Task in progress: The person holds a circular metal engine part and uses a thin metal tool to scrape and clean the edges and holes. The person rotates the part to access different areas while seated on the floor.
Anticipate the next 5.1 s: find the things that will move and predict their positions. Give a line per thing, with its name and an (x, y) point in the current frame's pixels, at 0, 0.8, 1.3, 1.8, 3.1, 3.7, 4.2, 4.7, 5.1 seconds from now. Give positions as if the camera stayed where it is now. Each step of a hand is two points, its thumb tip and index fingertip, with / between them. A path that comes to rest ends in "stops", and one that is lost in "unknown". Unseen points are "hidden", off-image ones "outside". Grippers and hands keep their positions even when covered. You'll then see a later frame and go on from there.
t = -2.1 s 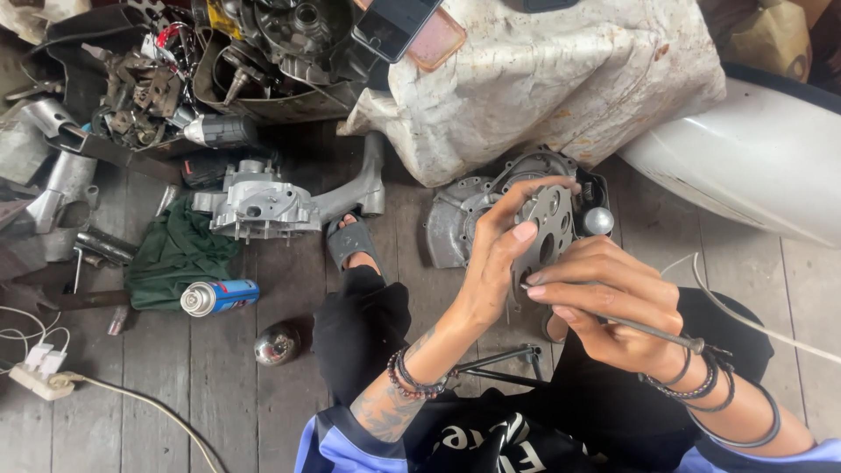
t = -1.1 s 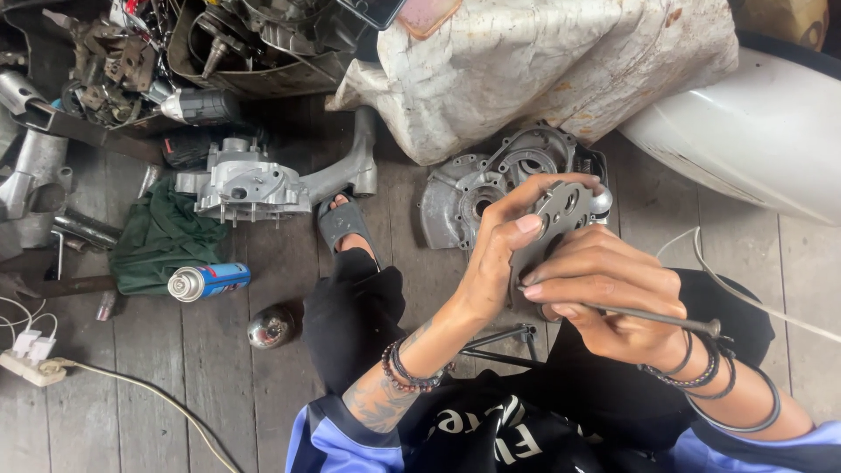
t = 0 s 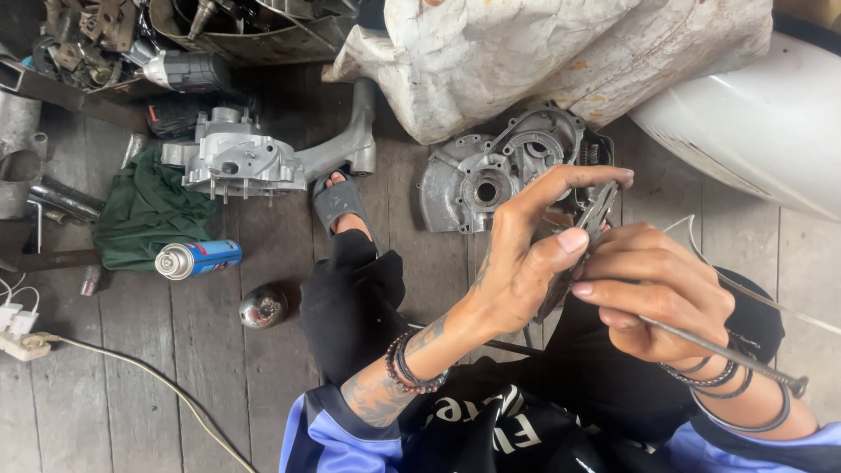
circular metal plate with holes: (582, 244) (577, 231) (589, 261) (627, 251) (801, 307) outside outside outside outside
thin metal rod tool: (686, 336) (677, 304) (737, 308) (739, 315) outside outside outside outside outside
left hand: (580, 228)/(626, 178) (582, 235)/(601, 157) (571, 235)/(644, 194) (649, 315)/(658, 189) (788, 220)/(833, 241) outside outside outside outside
right hand: (616, 312)/(583, 286) (603, 287)/(572, 281) (675, 290)/(632, 273) (676, 290)/(637, 264) outside outside outside outside outside/(834, 343)

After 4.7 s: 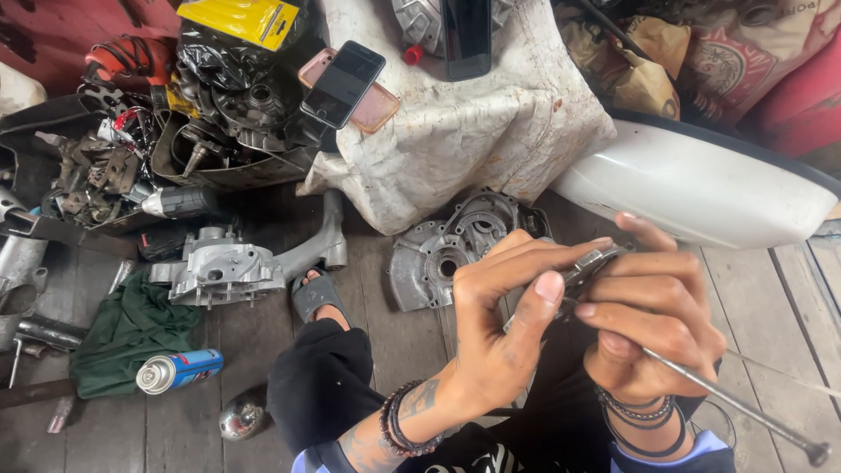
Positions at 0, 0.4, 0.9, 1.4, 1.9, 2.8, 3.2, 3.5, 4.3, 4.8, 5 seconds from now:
circular metal plate with holes: (570, 282) (566, 287) (560, 288) (567, 289) (563, 283) (561, 284) (553, 279) (554, 279) (573, 291) stops
thin metal rod tool: (690, 374) (679, 374) (653, 385) (664, 375) (647, 376) (655, 370) (650, 356) (641, 363) (663, 382) stops
left hand: (555, 276)/(602, 248) (544, 277)/(594, 250) (533, 273)/(583, 250) (550, 275)/(593, 256) (535, 274)/(580, 244) (536, 279)/(579, 245) (528, 276)/(571, 243) (531, 278)/(575, 247) (549, 288)/(589, 257) (534, 288)/(587, 262) (548, 288)/(598, 255)
right hand: (620, 341)/(586, 309) (612, 337)/(577, 307) (584, 342)/(553, 320) (609, 339)/(587, 306) (594, 331)/(575, 306) (602, 331)/(574, 303) (588, 326)/(547, 310) (588, 339)/(542, 318) (607, 341)/(576, 315) (608, 329)/(574, 308) (613, 343)/(581, 316)

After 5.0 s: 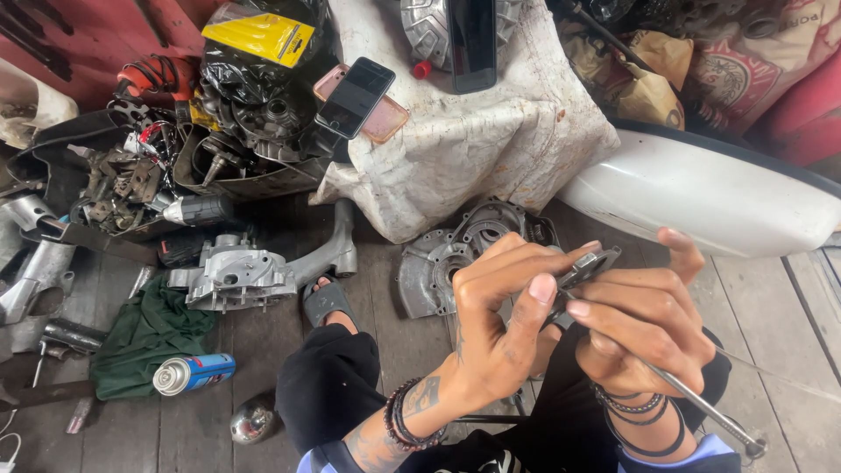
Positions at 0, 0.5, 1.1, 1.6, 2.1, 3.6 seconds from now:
left hand: (543, 277)/(593, 250) (538, 278)/(587, 248) (533, 274)/(591, 251) (524, 273)/(586, 250) stops

